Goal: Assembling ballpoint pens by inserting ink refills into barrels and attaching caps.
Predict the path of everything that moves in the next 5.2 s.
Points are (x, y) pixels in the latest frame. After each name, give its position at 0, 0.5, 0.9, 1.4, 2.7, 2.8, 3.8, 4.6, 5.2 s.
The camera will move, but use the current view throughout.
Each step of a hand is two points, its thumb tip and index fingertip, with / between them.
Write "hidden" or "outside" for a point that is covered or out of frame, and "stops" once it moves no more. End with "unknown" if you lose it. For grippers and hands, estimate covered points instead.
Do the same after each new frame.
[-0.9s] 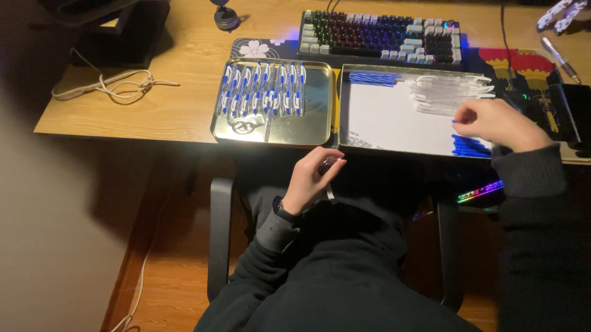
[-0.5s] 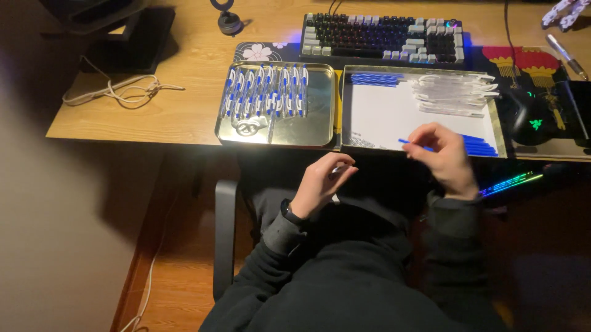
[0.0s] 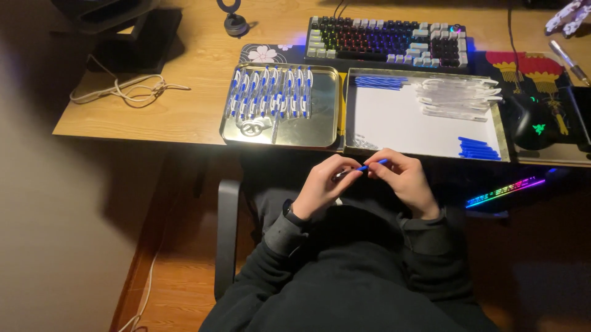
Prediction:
clear pen barrel with white clip and blue insert: (341, 174) (338, 172) (339, 173) (343, 174) (361, 168) (359, 169) (356, 164) stops
left hand: (361, 173)/(362, 165) (356, 169)/(357, 162) (357, 172)/(358, 164) (359, 175)/(359, 166) (352, 176)/(354, 166) (353, 174)/(354, 166) (349, 169)/(357, 164) stops
right hand: (368, 164)/(365, 162) (371, 169)/(368, 154) (368, 168)/(368, 163) (368, 172)/(368, 167) (378, 169)/(376, 163) (376, 170)/(369, 167) (390, 156)/(366, 154) (389, 153)/(366, 153) (385, 156)/(365, 151)

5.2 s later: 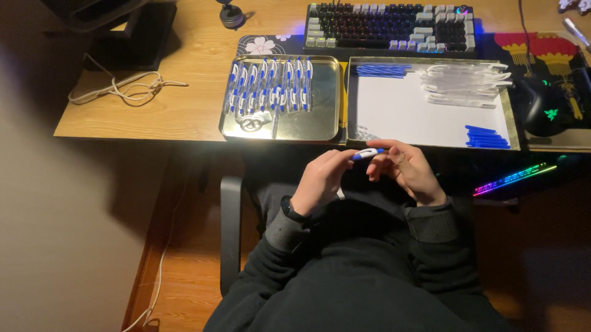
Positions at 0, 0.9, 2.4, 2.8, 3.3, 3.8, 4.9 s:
clear pen barrel with white clip and blue insert: (358, 156) (325, 115) hidden (313, 99) stops
empty clear pen barrel with white clip: hidden hidden hidden hidden (466, 95) (334, 151) (357, 173)
left hand: (351, 163)/(360, 156) (318, 127)/(320, 118) (329, 99)/(316, 96) (340, 135)/(338, 118) (338, 154)/(344, 140) (331, 148)/(346, 140) (369, 176)/(372, 175)
right hand: (391, 148)/(370, 143) (382, 155)/(367, 150) (456, 106)/(457, 91) (468, 97)/(464, 99) (462, 98)/(460, 93) (369, 175)/(360, 161) (355, 127)/(357, 125)

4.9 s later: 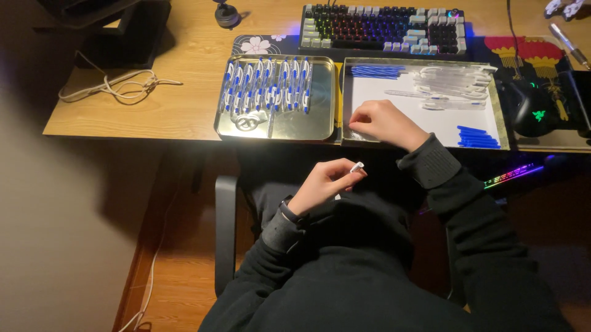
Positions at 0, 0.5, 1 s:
left hand: (363, 174)/(366, 174) (364, 172)/(365, 165) (361, 168)/(364, 153)
right hand: (349, 126)/(351, 125) (361, 124)/(363, 123) (370, 123)/(376, 120)

